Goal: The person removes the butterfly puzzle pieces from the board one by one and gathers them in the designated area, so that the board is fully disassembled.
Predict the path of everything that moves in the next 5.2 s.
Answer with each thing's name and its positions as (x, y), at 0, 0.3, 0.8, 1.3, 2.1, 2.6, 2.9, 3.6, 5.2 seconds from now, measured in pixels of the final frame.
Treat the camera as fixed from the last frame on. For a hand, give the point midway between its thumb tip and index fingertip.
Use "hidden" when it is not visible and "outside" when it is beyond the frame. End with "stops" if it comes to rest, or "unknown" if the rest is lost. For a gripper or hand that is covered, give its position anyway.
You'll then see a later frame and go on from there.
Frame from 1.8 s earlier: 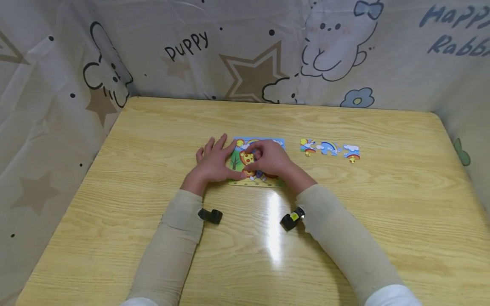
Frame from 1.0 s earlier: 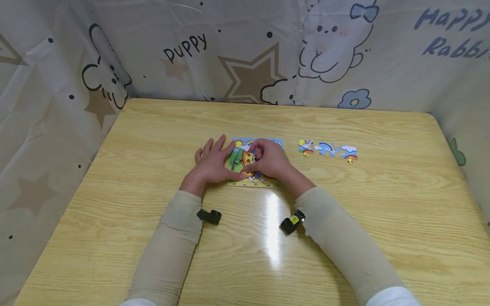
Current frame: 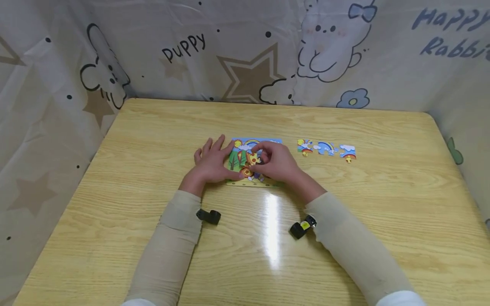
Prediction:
puzzle piece with tree and yellow wing: (250, 159) (264, 162) (282, 166) (297, 167) (306, 166) stops
right hand: (250, 160) (263, 164) (280, 168) (295, 168) (306, 168) (305, 167) (304, 166) (269, 163) (257, 162)

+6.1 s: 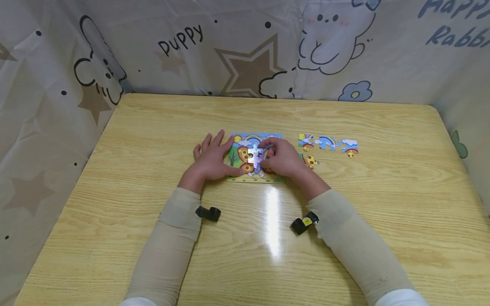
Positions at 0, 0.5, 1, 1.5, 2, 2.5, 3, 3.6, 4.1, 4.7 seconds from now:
puzzle piece with purple butterfly face: (256, 156) (257, 156) (258, 155) (258, 156) (256, 157) (262, 159) (284, 160) (309, 162) (323, 164) (331, 164)
right hand: (259, 156) (257, 154) (257, 152) (257, 155) (258, 156) (265, 160) (286, 162) (310, 163) (323, 164) (330, 165)

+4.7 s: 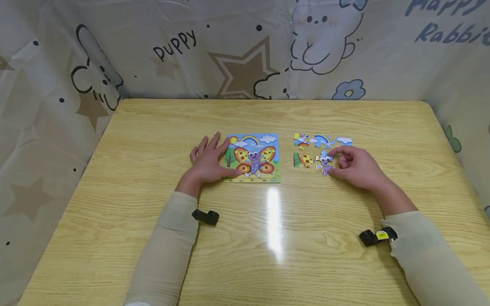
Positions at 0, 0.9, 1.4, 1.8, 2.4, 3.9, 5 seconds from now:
right hand: (325, 163) (307, 159) (280, 160) (267, 160) stops

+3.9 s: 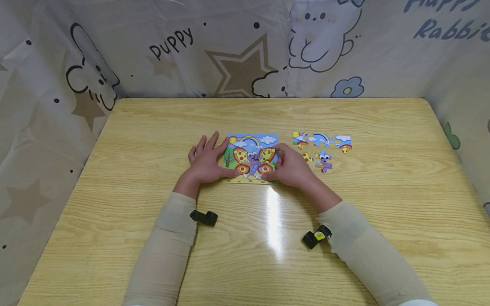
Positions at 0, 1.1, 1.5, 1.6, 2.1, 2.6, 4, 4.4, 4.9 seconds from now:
puzzle piece with yellow spotted wing: (267, 155) (263, 156) (263, 157) (262, 157) (259, 156) (260, 158) (303, 166) (323, 164) (346, 161)
right hand: (266, 161) (264, 161) (261, 159) (259, 158) (257, 158) (260, 162) (308, 168) (330, 166) (349, 163)

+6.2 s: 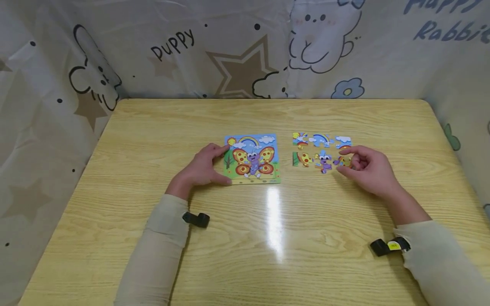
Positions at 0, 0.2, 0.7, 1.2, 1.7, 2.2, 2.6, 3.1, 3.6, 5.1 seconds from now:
right hand: (336, 161) (322, 163) (283, 167) (256, 166) (243, 164) stops

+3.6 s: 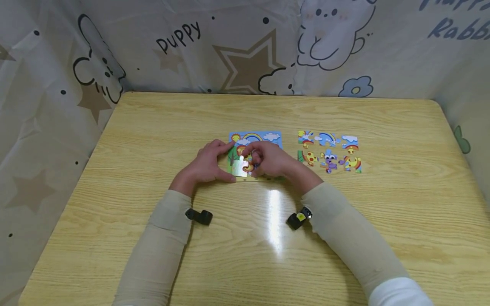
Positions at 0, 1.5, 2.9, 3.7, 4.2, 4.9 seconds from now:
green corner puzzle piece with orange wing: (240, 167) (242, 166) (265, 173) (292, 181) (303, 183) (306, 185)
right hand: (248, 167) (247, 164) (268, 177) (295, 184) (306, 186) (302, 183)

